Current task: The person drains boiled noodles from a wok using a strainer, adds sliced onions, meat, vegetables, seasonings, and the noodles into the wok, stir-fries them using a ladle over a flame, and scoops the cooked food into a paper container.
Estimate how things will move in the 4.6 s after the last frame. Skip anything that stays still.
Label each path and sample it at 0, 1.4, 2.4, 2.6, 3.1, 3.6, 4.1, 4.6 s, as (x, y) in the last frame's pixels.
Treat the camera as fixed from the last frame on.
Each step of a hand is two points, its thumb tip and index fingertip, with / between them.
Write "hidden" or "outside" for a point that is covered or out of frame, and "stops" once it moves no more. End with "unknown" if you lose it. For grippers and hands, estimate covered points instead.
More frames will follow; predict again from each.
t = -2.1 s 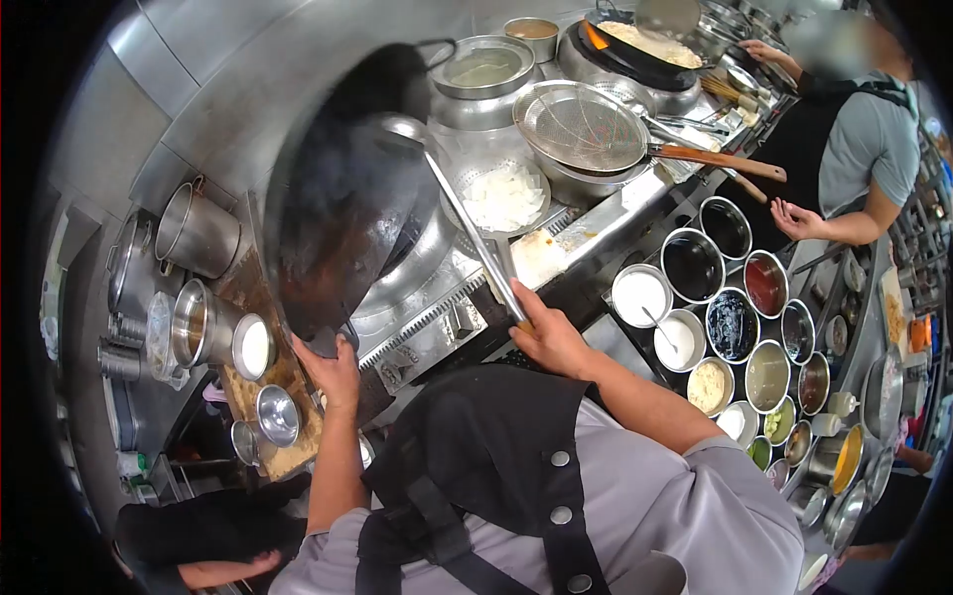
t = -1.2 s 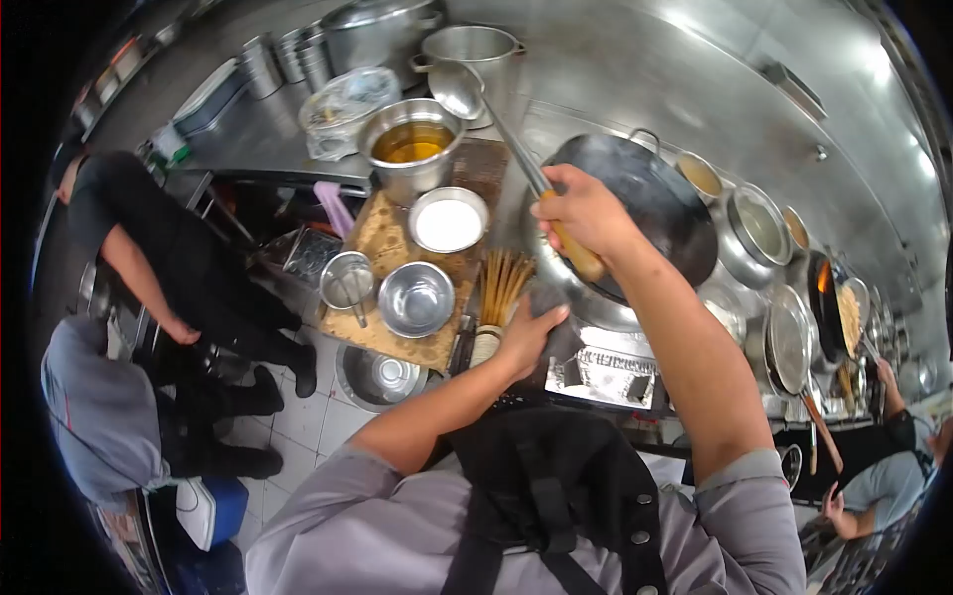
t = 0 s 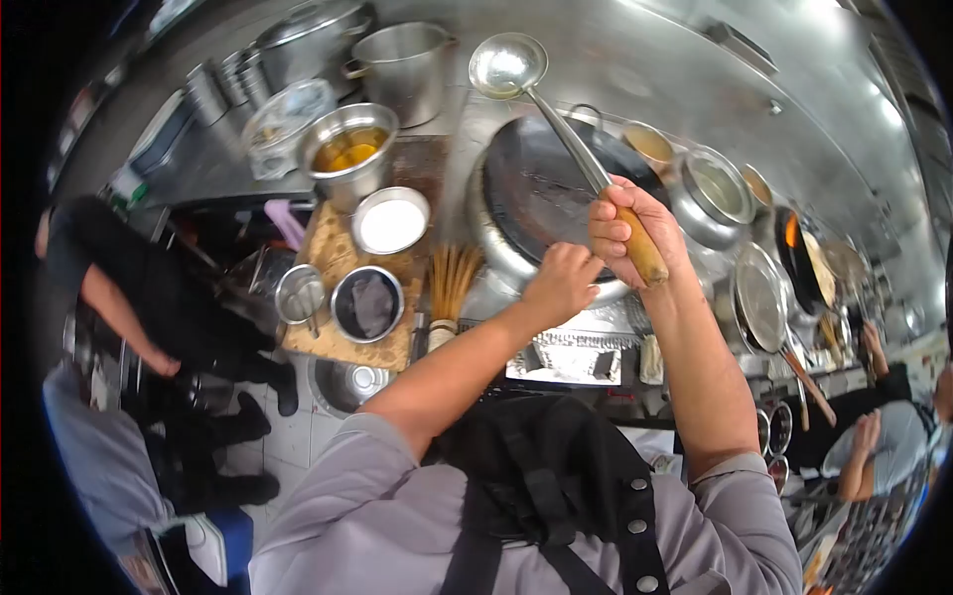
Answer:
large black wok: (558, 181) (616, 200) stops
steel ladle with wooden handle: (569, 141) (656, 266) (678, 377) stops
left hand: (596, 285)/(602, 258) (616, 270)/(611, 263) (576, 429)/(585, 414) (600, 420)/(614, 396) (603, 422)/(620, 413) outside outside outside
right hand: (614, 182)/(607, 174) (683, 324)/(682, 298) (630, 509)/(630, 509) (565, 556)/(572, 552) outside outside outside outside

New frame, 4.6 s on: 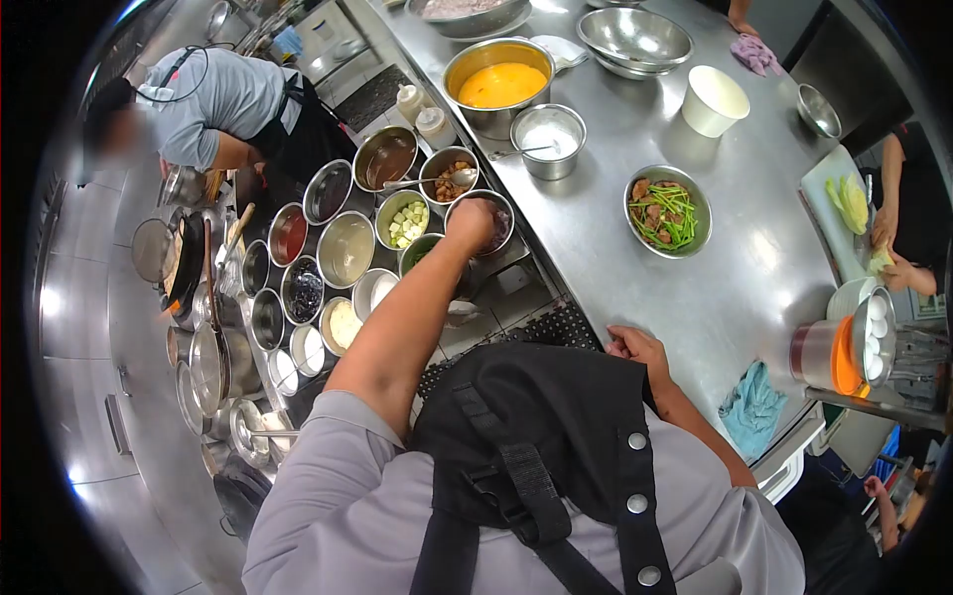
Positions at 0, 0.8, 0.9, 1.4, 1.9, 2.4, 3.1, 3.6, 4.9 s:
large black wok: (238, 498) (238, 498) (238, 498) (238, 498) (238, 498) (251, 528) stops
steel ladle with wooden handle: (268, 433) (268, 433) (268, 433) (268, 433) (268, 433) (268, 433) (268, 433) (268, 441) (245, 519)
handful of sliced red onion: hidden (396, 237) (320, 286) (235, 525) (262, 520) stops
left hand: (490, 216)/(493, 210) (341, 253)/(341, 244) (261, 329)/(258, 321) (213, 539)/(211, 536) (222, 554)/(221, 554) (257, 534)/(259, 533) (256, 532)/(262, 533) (256, 534)/(260, 534) (360, 534)/(360, 530)
right hand: (609, 344)/(611, 327) (532, 351)/(528, 332) (508, 360)/(503, 345) (490, 351)/(494, 349) (416, 371)/(420, 374) (329, 419)/(330, 412) (353, 408)/(356, 404) (302, 442)/(306, 437) (248, 518)/(240, 512)

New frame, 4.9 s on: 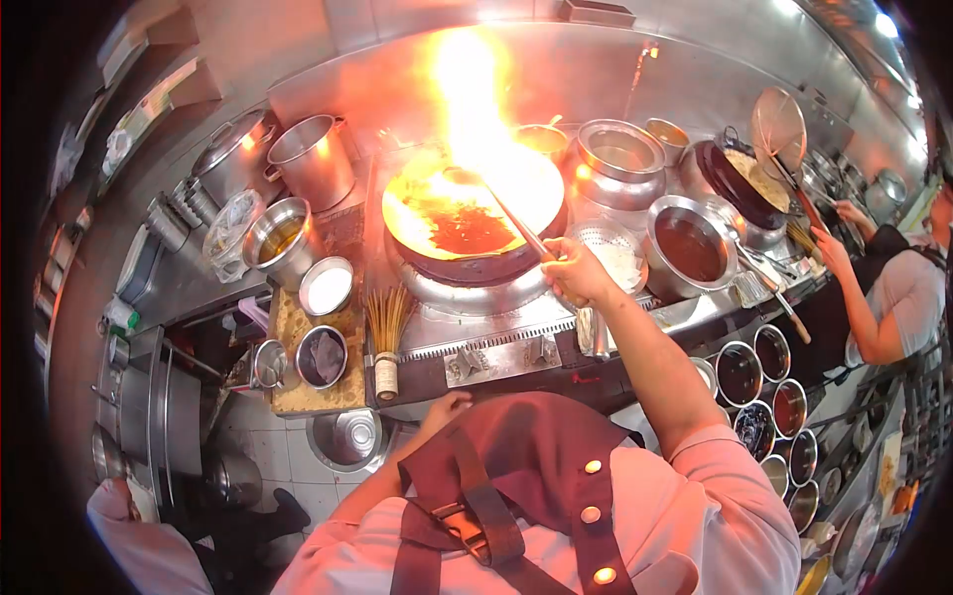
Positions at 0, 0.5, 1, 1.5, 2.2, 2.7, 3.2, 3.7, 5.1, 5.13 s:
steel ladle with wooden handle: (518, 228) (658, 312) (699, 317) (744, 442) hidden hidden (756, 586) (630, 284) (536, 208) (542, 206)
small steel ingredient bowl: outside outside outside outside outside outside (647, 491) (468, 147) (364, 202) (366, 203)
meat and green vegetables: outside outside outside outside outside outside (631, 471) (472, 191) (470, 216) (470, 216)
left hand: (469, 402)/(470, 395) (509, 416)/(510, 410) (591, 408)/(594, 390) (589, 404)/(600, 377) (605, 489)/(612, 478) outside (617, 468)/(616, 464) (447, 157)/(442, 152) (359, 230)/(356, 241) (360, 231)/(357, 241)
right hand: (544, 268)/(544, 242) (656, 406)/(666, 366) (684, 437)/(694, 405) (680, 543)/(683, 511) outside unknown

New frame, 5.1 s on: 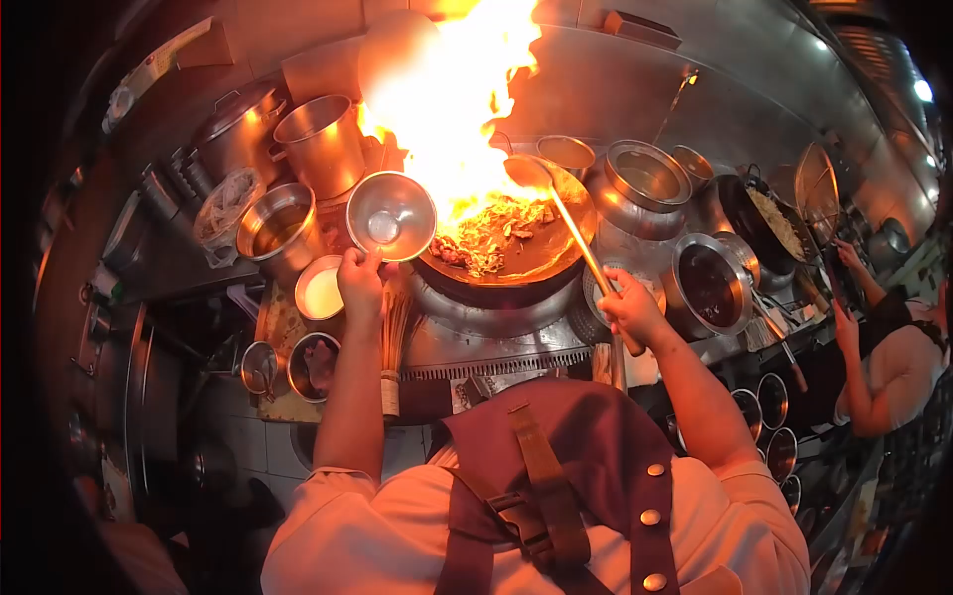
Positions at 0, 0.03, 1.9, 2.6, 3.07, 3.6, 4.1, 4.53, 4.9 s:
steel ladle with wooden handle: (578, 242) (584, 241) outside outside (689, 423) (568, 309) (573, 292) (599, 312) (613, 316)
small steel ingredient bowl: (390, 216) (392, 217) outside hidden hidden hidden hidden hidden hidden
left hand: (375, 241)/(371, 253) (377, 242)/(372, 254) outside (652, 584)/(651, 582) (543, 318)/(541, 298) (534, 320)/(522, 326) (533, 317)/(526, 317) (547, 308)/(538, 310) (553, 323)/(543, 325)
right hand: (599, 302)/(598, 271) (599, 297)/(599, 266) outside outside (682, 529)/(685, 475) (609, 373)/(602, 334) (621, 363)/(611, 328) (654, 364)/(637, 331) (647, 416)/(649, 376)

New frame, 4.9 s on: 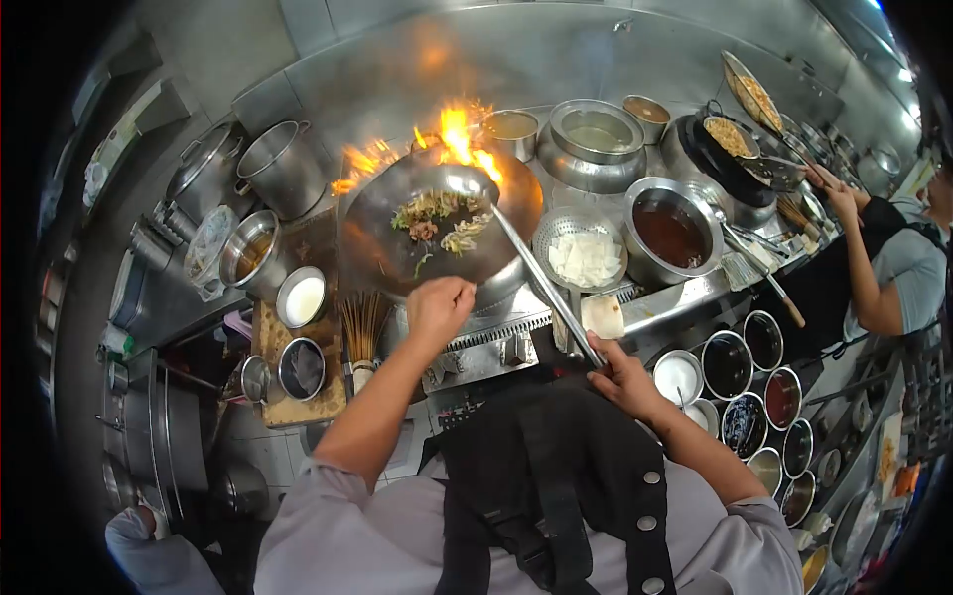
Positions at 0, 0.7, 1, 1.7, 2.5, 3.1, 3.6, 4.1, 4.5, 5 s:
large black wok: (439, 220) (455, 250) (466, 252) (462, 243) (442, 242) (451, 241) (448, 237) (436, 243) (450, 240) (450, 239)
steel ladle with wooden handle: (536, 271) (772, 426) (767, 434) (792, 432) (710, 400) (747, 463) (721, 425) (573, 329) (728, 461) (748, 462)
meat and green vegetables: (441, 222) (491, 259) (502, 265) (498, 263) (456, 251) (484, 256) (464, 248) (429, 246) (475, 252) (479, 253)
left hand: (472, 287)/(466, 291) (485, 344)/(477, 342) (495, 353)/(489, 351) (486, 342)/(477, 339) (464, 331)/(457, 332) (470, 320)/(463, 317) (464, 325)/(459, 324) (456, 330)/(449, 332) (458, 317)/(455, 313) (461, 314)/(454, 309)
right hand: (591, 368)/(586, 326) (737, 478)/(749, 455) (739, 478)/(749, 459) (769, 484)/(772, 460) (679, 484)/(696, 444) (709, 520)/(722, 497) (700, 517)/(709, 476) (610, 410)/(593, 377) (688, 516)/(706, 494) (714, 518)/(727, 497)

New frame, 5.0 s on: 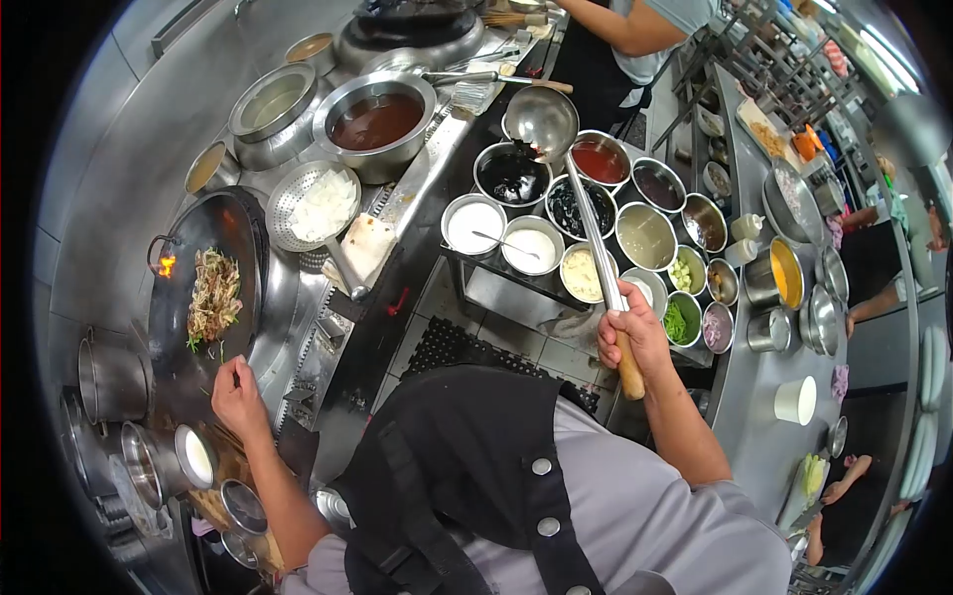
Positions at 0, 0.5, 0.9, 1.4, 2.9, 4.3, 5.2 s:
large black wok: (205, 305) (183, 330) (173, 343) (159, 342) (158, 336) (231, 289) (215, 284)
steel ladle with wooden handle: (591, 235) (356, 262) (202, 314) (229, 340) (210, 318) (639, 301) (649, 294)
meat and green vegetables: (213, 297) (181, 320) (170, 343) (160, 355) (153, 339) (241, 304) (224, 295)
left hand: (238, 356)/(235, 357) (239, 366)/(238, 370) (236, 379)/(235, 381) (211, 362)/(212, 374) (220, 368)/(221, 378) (255, 367)/(255, 378) (240, 353)/(239, 362)
right hand: (610, 312)/(606, 281) (443, 359)/(420, 306) (243, 333)/(236, 310) (292, 341)/(266, 313) (266, 330)/(242, 299) (650, 378)/(643, 346) (647, 375)/(641, 345)

